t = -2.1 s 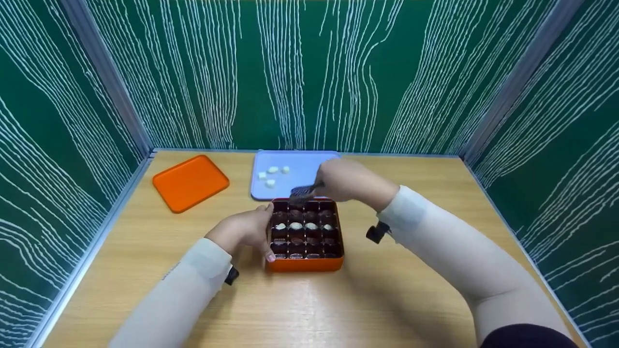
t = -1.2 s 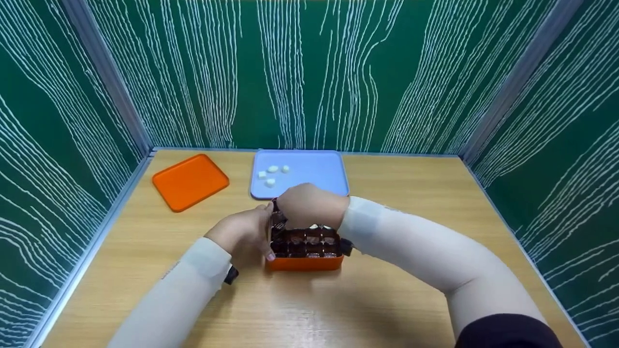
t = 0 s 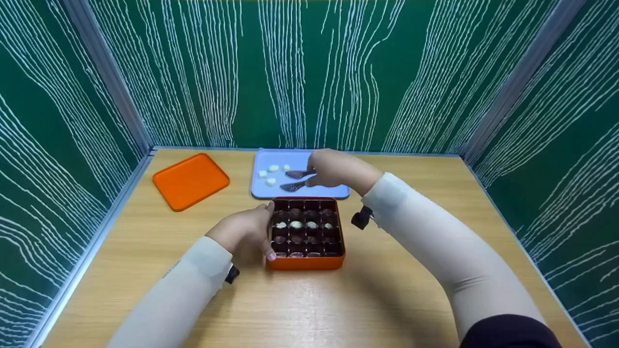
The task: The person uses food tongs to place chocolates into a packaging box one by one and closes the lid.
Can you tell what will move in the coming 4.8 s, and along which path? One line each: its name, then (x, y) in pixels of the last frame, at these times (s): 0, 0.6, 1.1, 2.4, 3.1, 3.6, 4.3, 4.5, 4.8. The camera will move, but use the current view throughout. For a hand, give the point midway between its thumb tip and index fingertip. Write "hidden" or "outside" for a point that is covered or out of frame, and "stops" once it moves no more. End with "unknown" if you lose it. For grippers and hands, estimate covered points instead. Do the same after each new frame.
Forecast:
metal food tongs: (304, 179) (284, 177) (289, 179) (338, 183) (342, 238) (338, 244) (338, 243) (331, 220) (316, 174)
white oval chocolate: (271, 181) (271, 179) (279, 182) (326, 188) (331, 245) (331, 250) stops
right hand: (322, 186) (302, 180) (307, 180) (362, 186) (368, 235) (362, 235) (354, 242) (351, 219) (334, 182)

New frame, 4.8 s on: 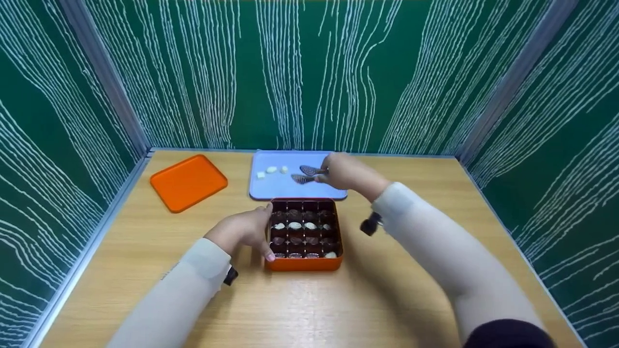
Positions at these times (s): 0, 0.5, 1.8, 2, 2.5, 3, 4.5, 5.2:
metal food tongs: (313, 175) (297, 167) (334, 182) (334, 182) (337, 180) (341, 180) (334, 187) (337, 184)
small round white chocolate: (284, 168) (284, 168) (327, 184) (328, 185) (329, 183) (332, 184) (326, 191) (325, 188)
right hand: (332, 183) (312, 170) (346, 183) (347, 183) (351, 180) (358, 181) (349, 187) (360, 187)

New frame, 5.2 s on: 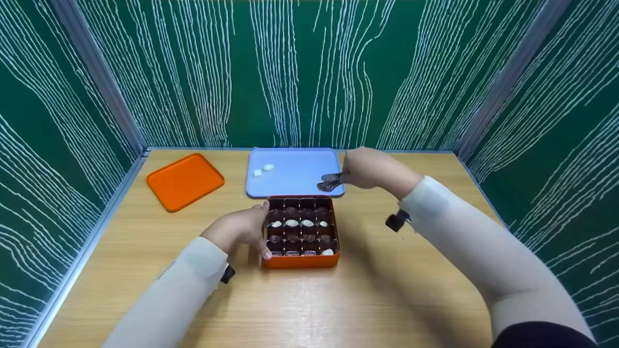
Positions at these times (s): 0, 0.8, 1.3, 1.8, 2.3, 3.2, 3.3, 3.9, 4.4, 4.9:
metal food tongs: (334, 181) (321, 239) (315, 241) (298, 179) (270, 172) (295, 177) (309, 178) (313, 178) (315, 177) (306, 229)
small round white chocolate: (322, 186) (309, 248) (309, 250) stops
white square chocolate: (257, 172) (257, 172) (257, 172) (257, 172) (257, 172) (289, 180) (303, 182) (306, 181) (305, 181) (293, 237)
right hand: (357, 184) (345, 235) (335, 243) (318, 187) (287, 174) (308, 177) (321, 177) (328, 178) (336, 178) (331, 226)

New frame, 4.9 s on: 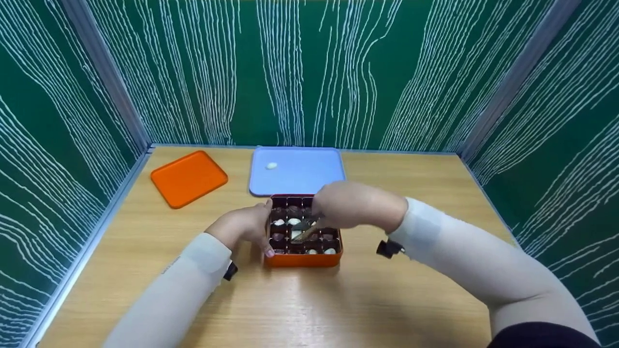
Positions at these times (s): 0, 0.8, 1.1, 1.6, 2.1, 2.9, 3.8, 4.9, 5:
metal food tongs: (309, 227) (297, 241) (298, 241) (305, 225) (296, 167) (285, 167) (288, 167) (311, 175) (311, 176)
white square chocolate: (296, 235) (292, 250) stops
white oval chocolate: (272, 165) (272, 165) (272, 165) (272, 165) (272, 165) (272, 165) (280, 168) (301, 178) (301, 179)
right hand: (334, 225) (317, 239) (317, 239) (327, 223) (312, 174) (307, 172) (310, 170) (332, 175) (334, 175)

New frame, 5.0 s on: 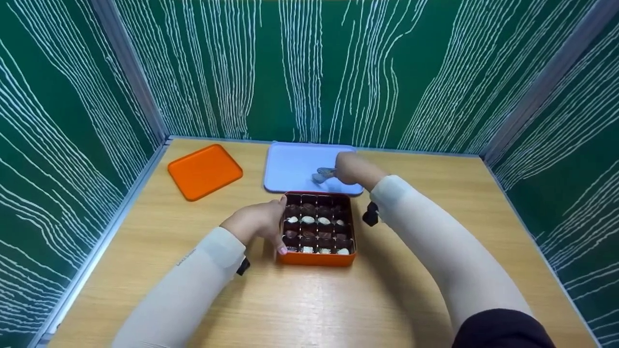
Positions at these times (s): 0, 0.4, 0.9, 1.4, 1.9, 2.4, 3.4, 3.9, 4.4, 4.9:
metal food tongs: (327, 174) (323, 185) (308, 228) (297, 239) (289, 242) (299, 237) (408, 175) (415, 186) (416, 186) (421, 192)
white oval chocolate: (316, 177) (308, 189) (290, 235) (288, 244) (290, 247) stops
left hand: (299, 220) (299, 220) (298, 221) (297, 221) (297, 223) (297, 222) (300, 222) (301, 222) (292, 196) (234, 180)
right hand: (350, 175) (347, 189) (334, 228) (326, 234) (309, 231) (321, 234) (423, 177) (431, 192) (428, 192) (386, 189)

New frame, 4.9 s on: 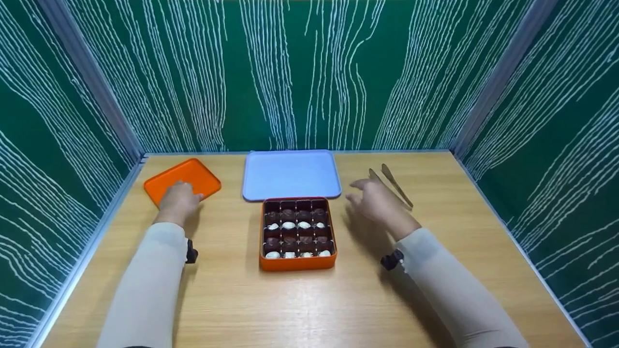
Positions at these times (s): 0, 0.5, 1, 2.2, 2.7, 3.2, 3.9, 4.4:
orange square box lid: (182, 183) (183, 183) (190, 173) (302, 169) (301, 200) (298, 224) stops
left hand: (212, 193) (207, 204) (204, 190) (282, 175) (280, 199) (277, 222) (278, 223) (285, 219)
right hand: (361, 189) (338, 202) (338, 203) (342, 168) (344, 192) (340, 212) (338, 216) (332, 218)

